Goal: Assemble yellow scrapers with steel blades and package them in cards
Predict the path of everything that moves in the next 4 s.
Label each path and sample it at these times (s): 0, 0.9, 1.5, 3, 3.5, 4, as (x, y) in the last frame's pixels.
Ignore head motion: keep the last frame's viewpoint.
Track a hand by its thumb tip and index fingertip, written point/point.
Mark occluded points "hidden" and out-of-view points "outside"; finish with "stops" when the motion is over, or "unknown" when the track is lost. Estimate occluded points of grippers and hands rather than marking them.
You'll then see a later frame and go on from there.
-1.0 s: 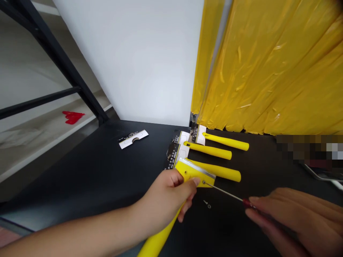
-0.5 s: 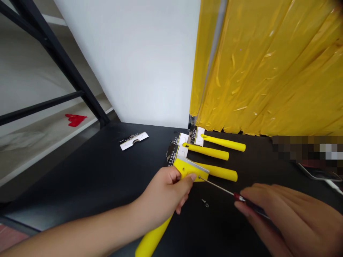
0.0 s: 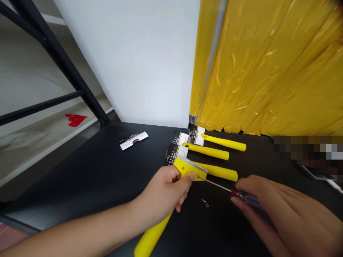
yellow scraper with steel blade: (169, 205) (170, 203) (169, 203) (190, 200) (198, 215) (196, 213)
screwdriver with red and dark handle: (237, 193) (236, 194) (236, 191) hidden (250, 194) (247, 192)
left hand: (201, 174)/(188, 193) (198, 173)/(186, 191) (200, 176)/(187, 194) (205, 181)/(206, 196) (220, 203)/(217, 192) (218, 201)/(217, 188)
right hand: (239, 201)/(239, 201) (236, 199)/(237, 198) (238, 200)/(238, 197) (223, 197)/(216, 199) (238, 194)/(219, 190) (238, 193)/(216, 188)

